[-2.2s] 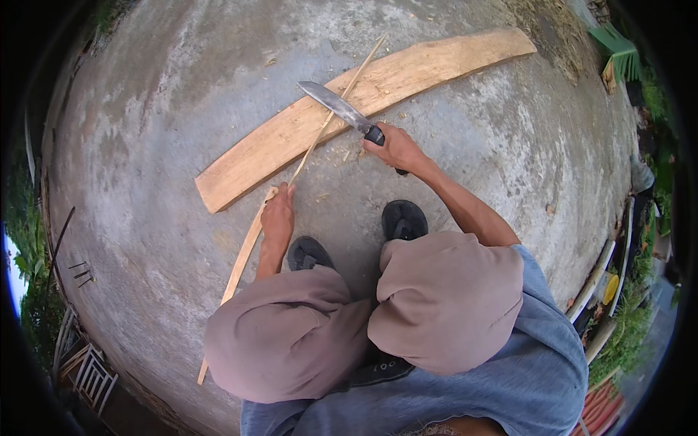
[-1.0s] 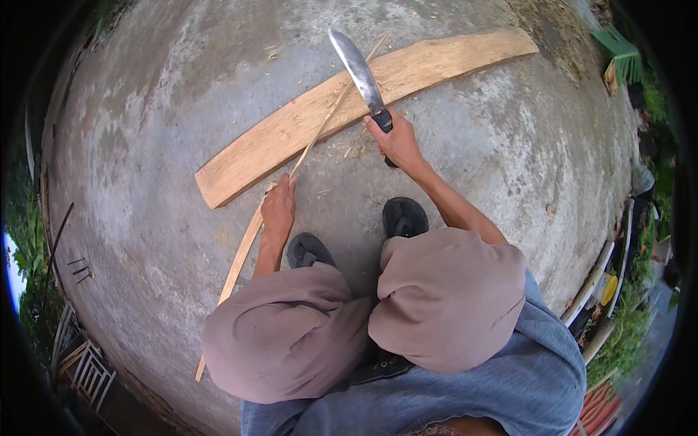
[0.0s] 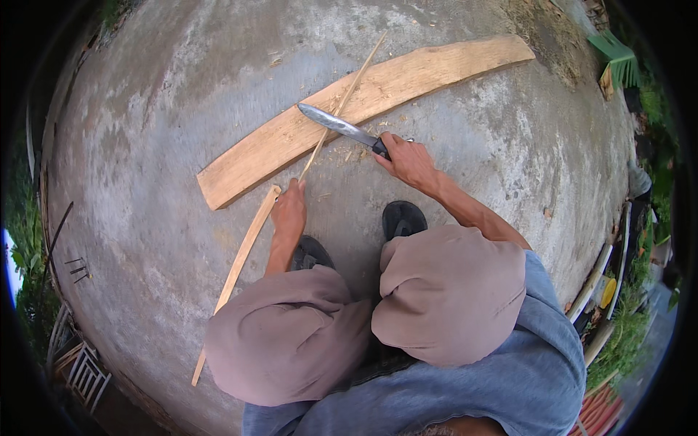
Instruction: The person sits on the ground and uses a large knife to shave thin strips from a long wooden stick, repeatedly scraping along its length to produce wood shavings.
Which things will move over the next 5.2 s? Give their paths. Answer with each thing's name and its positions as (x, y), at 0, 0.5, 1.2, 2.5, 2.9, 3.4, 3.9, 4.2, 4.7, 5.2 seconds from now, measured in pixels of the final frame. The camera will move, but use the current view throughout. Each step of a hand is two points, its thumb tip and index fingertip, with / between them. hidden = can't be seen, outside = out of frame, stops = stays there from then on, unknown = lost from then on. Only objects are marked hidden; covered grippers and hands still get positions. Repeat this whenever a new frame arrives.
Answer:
large knife with black handle: (352, 131) (342, 153) (355, 122) (379, 95) (351, 125) (351, 123) (346, 132) (358, 122) (341, 139) (342, 138)
left hand: (303, 182)/(296, 183) (306, 179)/(298, 179) (305, 179)/(297, 179) (290, 190)/(284, 190) (290, 190)/(283, 191) (298, 185)/(292, 186) (301, 188)/(294, 189) (307, 180)/(300, 182) (300, 186)/(293, 185) (306, 183)/(298, 182)
right hand: (374, 155)/(386, 141) (373, 161)/(384, 147) (380, 150)/(392, 141) (368, 127)/(377, 136) (362, 150)/(377, 152) (370, 151)/(382, 144) (374, 158)/(381, 142) (382, 151)/(393, 139) (373, 155)/(382, 141) (375, 158)/(385, 144)

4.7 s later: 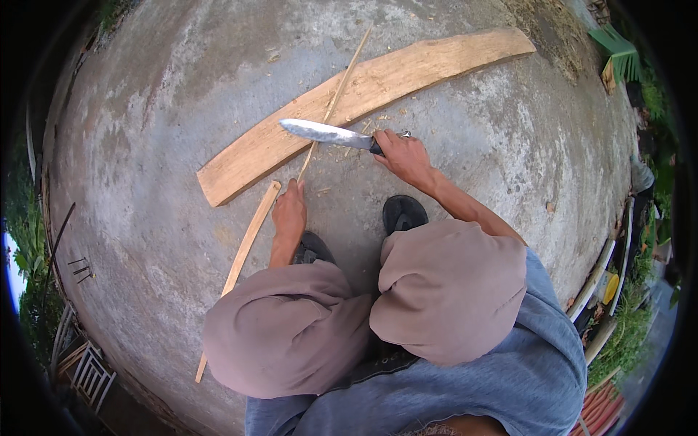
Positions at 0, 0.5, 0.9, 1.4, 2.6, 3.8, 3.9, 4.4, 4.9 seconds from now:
large knife with black handle: (342, 137) (343, 136) (362, 115) (368, 105) (355, 117) (355, 116) (355, 114) (353, 124) (336, 144)
left hand: (302, 184)/(295, 183) (308, 181)/(300, 180) (300, 184)/(294, 185) (293, 186)/(287, 186) (289, 191)/(282, 188) (314, 177)/(322, 192) (314, 178)/(321, 193) (309, 172)/(301, 171) (308, 174)/(300, 176)
right hand: (375, 152)/(384, 139) (377, 156)/(386, 142) (373, 140)/(382, 137) (370, 131)/(382, 136) (365, 142)/(378, 143) (376, 144)/(387, 131) (375, 146)/(388, 134) (374, 145)/(388, 133) (364, 156)/(380, 144)

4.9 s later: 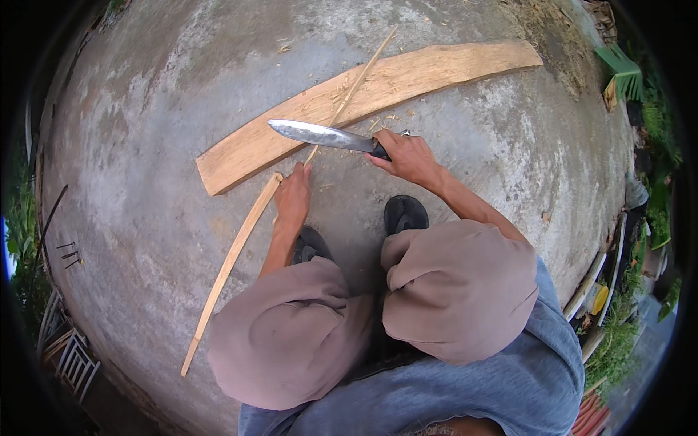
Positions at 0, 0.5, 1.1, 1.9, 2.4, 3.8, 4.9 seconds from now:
large knife with black handle: (342, 140) (361, 114) (361, 115) (361, 111) (388, 107) (362, 103) (374, 107)
left hand: (311, 168)/(301, 169) (312, 166)/(305, 166) (314, 166)/(304, 166) (311, 164)/(304, 162) (306, 173)/(297, 153) (297, 168)/(294, 170) (299, 172)/(295, 162)
right hand: (370, 153)/(386, 142) (377, 142)/(394, 134) (376, 141)/(392, 133) (375, 134)/(392, 128) (381, 133)/(391, 139) (369, 122)/(380, 123) (373, 133)/(385, 142)

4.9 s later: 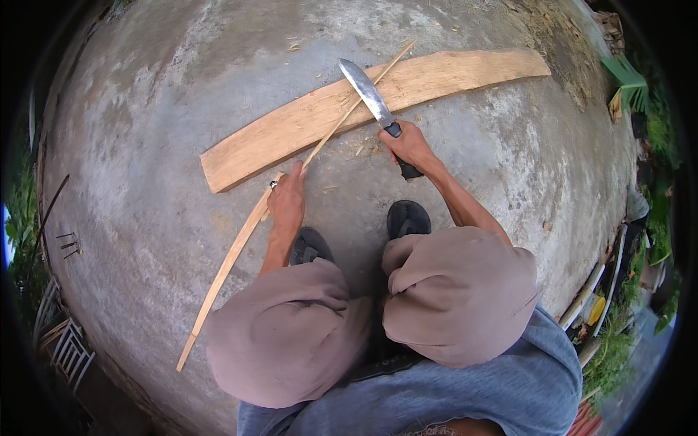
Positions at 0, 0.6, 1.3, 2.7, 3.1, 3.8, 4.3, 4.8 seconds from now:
large knife with black handle: (378, 110) (367, 114) (359, 122) (367, 114) (372, 109) (378, 105) stops
left hand: (301, 173)/(297, 163) (323, 175)/(315, 157) (322, 174)/(320, 161) (315, 171)/(315, 170) (311, 172)/(306, 181) stops
right hand: (377, 137)/(388, 145) (380, 149)/(396, 146) (380, 147)/(393, 141) (375, 139)/(388, 134) (378, 127)/(395, 127) (382, 124)/(392, 125) (380, 131)/(391, 131) (381, 133)/(393, 136)

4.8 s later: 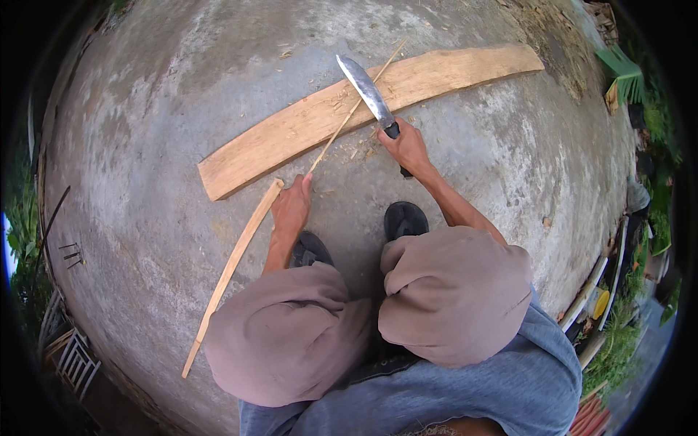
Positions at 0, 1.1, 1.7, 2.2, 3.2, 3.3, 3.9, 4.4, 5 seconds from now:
large knife with black handle: (377, 107) (340, 129) (376, 108) (371, 109) (364, 135) (363, 134) (366, 144) (368, 114) (344, 130)
left hand: (308, 176)/(303, 184) (312, 178)/(307, 186) (305, 173)/(308, 205) (298, 176)/(297, 185) (297, 173)/(293, 196) (297, 174)/(293, 197) (299, 172)/(296, 200) (306, 176)/(306, 199) (322, 177)/(325, 197)
right hand: (376, 135)/(389, 137) (371, 148)/(376, 136) (372, 130)/(382, 128) (370, 134)/(380, 139) (372, 156)/(376, 159) (372, 156)/(377, 158) (373, 162)/(376, 166) (372, 150)/(381, 142) (366, 157)/(375, 144)

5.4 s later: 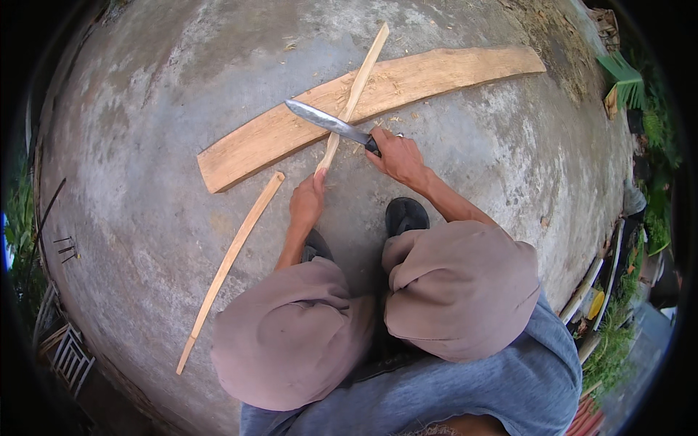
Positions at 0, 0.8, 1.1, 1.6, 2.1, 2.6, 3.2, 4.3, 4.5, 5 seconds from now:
large knife with black handle: (342, 129) (347, 123) (345, 131) (376, 112) (372, 117) (355, 120) (355, 121) (357, 121) (358, 124) (352, 122)
wavy carved wooden stick: (340, 125) (341, 123) (336, 125) (312, 146) (317, 137) stops
left hand: (322, 168)/(320, 190) (322, 167)/(321, 188) (321, 168)/(319, 188) (279, 191)/(269, 184) (290, 171)/(281, 159) (289, 171)/(283, 158) (284, 164)/(280, 162) (296, 158)/(289, 168) stops
right hand: (371, 151)/(380, 138) (374, 148)/(385, 136) (375, 148)/(386, 136) (379, 133)/(388, 141) (374, 136)/(384, 149) (360, 141)/(374, 148) (360, 142)/(374, 149) (359, 140)/(372, 150) (357, 138)/(367, 154) (358, 143)/(373, 148)

